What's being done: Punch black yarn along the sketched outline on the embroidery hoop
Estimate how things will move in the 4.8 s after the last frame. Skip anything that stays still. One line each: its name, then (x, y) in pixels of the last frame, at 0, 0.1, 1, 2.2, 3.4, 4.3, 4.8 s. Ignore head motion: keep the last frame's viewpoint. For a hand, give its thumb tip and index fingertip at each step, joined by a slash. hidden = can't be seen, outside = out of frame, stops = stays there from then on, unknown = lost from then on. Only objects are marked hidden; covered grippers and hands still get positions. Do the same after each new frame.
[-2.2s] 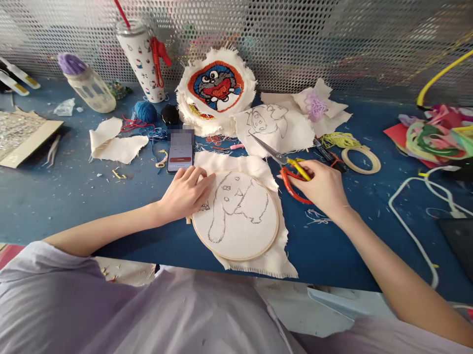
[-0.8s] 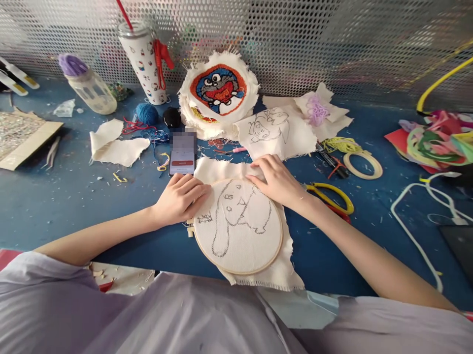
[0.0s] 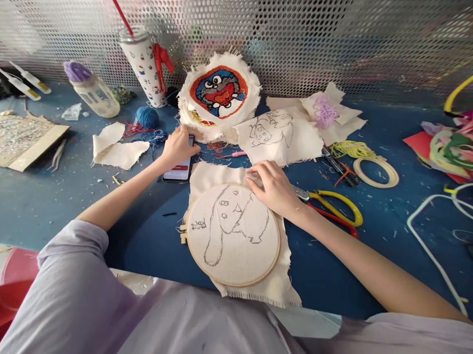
embroidery hoop with rabbit sketch: (234, 234) (234, 234) (234, 234) (231, 229) (235, 186) (233, 224) (236, 229)
smartphone: (179, 163) (179, 163) (182, 162) (169, 161) stops
right hand: (247, 178)/(249, 176) (247, 178)/(249, 176) (246, 176)/(247, 176) (237, 176)/(243, 178) (281, 158)/(270, 162) (239, 184)/(235, 159) (264, 155)/(255, 150)

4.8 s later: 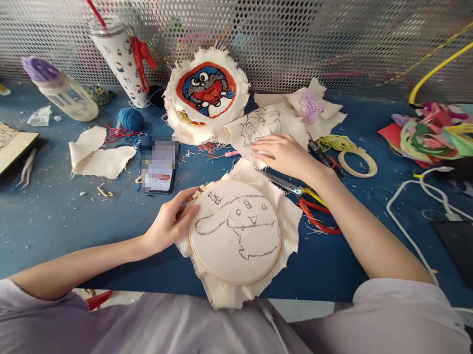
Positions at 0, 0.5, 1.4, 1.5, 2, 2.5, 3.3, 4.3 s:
embroidery hoop with rabbit sketch: (236, 231) (236, 230) (234, 225) (234, 225) (233, 224) (226, 220) stops
smartphone: (160, 166) (160, 166) (160, 166) (160, 166) (160, 166) (165, 164) (168, 180) (165, 182)
pink punch needle: (231, 153) (231, 152) (237, 134) (244, 132) (226, 154) (226, 170) (225, 173) (225, 168)
left hand: (197, 206)/(201, 189) (198, 205)/(201, 189) (196, 204)/(194, 181) (195, 205)/(194, 182) (193, 205)/(195, 185) (179, 159)/(171, 135) (182, 156)/(169, 144) (107, 118)/(120, 121)
right hand: (257, 153)/(247, 149) (242, 147)/(237, 146) (235, 122)/(235, 123) (238, 116)/(238, 118) (220, 158)/(225, 159) (213, 182)/(224, 179) (213, 183)/(221, 179) (211, 181)/(221, 176)

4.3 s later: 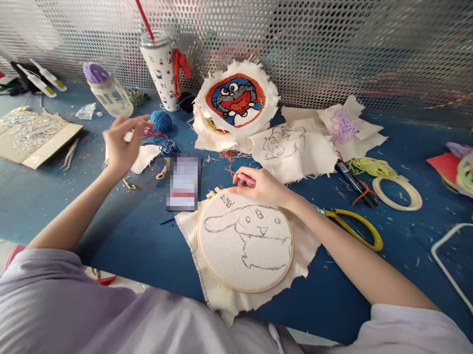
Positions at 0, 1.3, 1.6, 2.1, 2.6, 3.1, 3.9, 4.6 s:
pink punch needle: (244, 178) (320, 193) (268, 205) (258, 203) (254, 193) (252, 197) stops
left hand: (143, 120)/(153, 122) (234, 229)/(242, 232) (237, 221)/(241, 229) (234, 215)/(237, 225) (233, 212)/(235, 223) (236, 212)/(237, 224) (235, 203)/(234, 212) (233, 207)/(230, 214)
right hand: (229, 189)/(239, 185) (301, 195)/(307, 189) (253, 203)/(248, 213) (250, 180)/(236, 186) (237, 193)/(236, 197) (235, 199)/(235, 201) (236, 203)/(237, 203) (235, 203)/(236, 206)

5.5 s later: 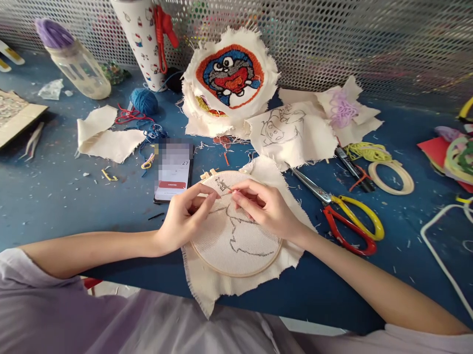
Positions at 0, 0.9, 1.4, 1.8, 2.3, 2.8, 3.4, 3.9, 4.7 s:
pink punch needle: (248, 196) (245, 195) (247, 196) (252, 200) (252, 201) (250, 201) (244, 202) (257, 191) (258, 192)
left hand: (215, 196)/(214, 203) (216, 192)/(215, 202) (217, 192)/(217, 202) (215, 188)/(215, 199) (215, 184)/(213, 198) (221, 186)/(218, 199) (214, 181)/(219, 185) (211, 169)/(211, 177) (212, 177)/(214, 175)
right hand: (233, 196)/(231, 196) (234, 195)/(230, 194) (235, 196)/(230, 194) (238, 198)/(232, 191) (238, 199)/(230, 194) (236, 200)/(229, 194) (238, 201)/(226, 194) (245, 186)/(242, 181) (245, 188)/(243, 182)

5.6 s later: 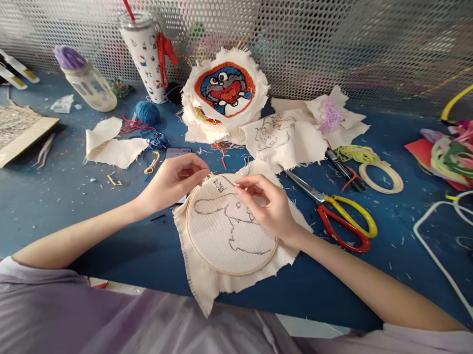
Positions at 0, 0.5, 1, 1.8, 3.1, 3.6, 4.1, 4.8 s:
pink punch needle: (250, 192) (241, 203) (246, 200) (240, 183) (236, 191) stops
left hand: (208, 173)/(209, 177) (219, 185)/(220, 179) (203, 155)/(198, 144) (231, 200)/(228, 206) (226, 207)/(217, 211) stops
right hand: (238, 191)/(237, 187) (231, 197)/(230, 194) (240, 180)/(233, 175) (255, 167)/(248, 168) (265, 161)/(259, 158) (264, 161)/(265, 164) (271, 159)/(271, 166) (271, 156)/(261, 157)

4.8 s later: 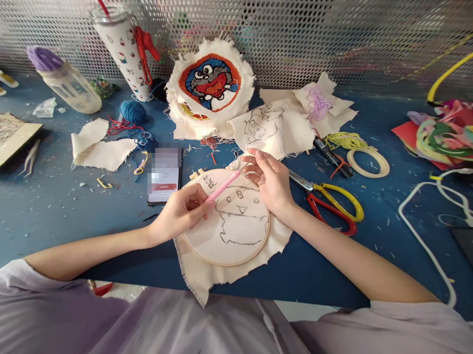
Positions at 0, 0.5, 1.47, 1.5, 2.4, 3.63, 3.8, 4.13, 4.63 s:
right hand: (257, 149)/(249, 150) (253, 151)/(253, 157) (248, 156)/(248, 156) (248, 155)/(248, 156) (249, 156)/(243, 153) (253, 151)/(244, 151) (258, 145)/(243, 149) (268, 135)/(239, 151) (246, 151)/(241, 152)

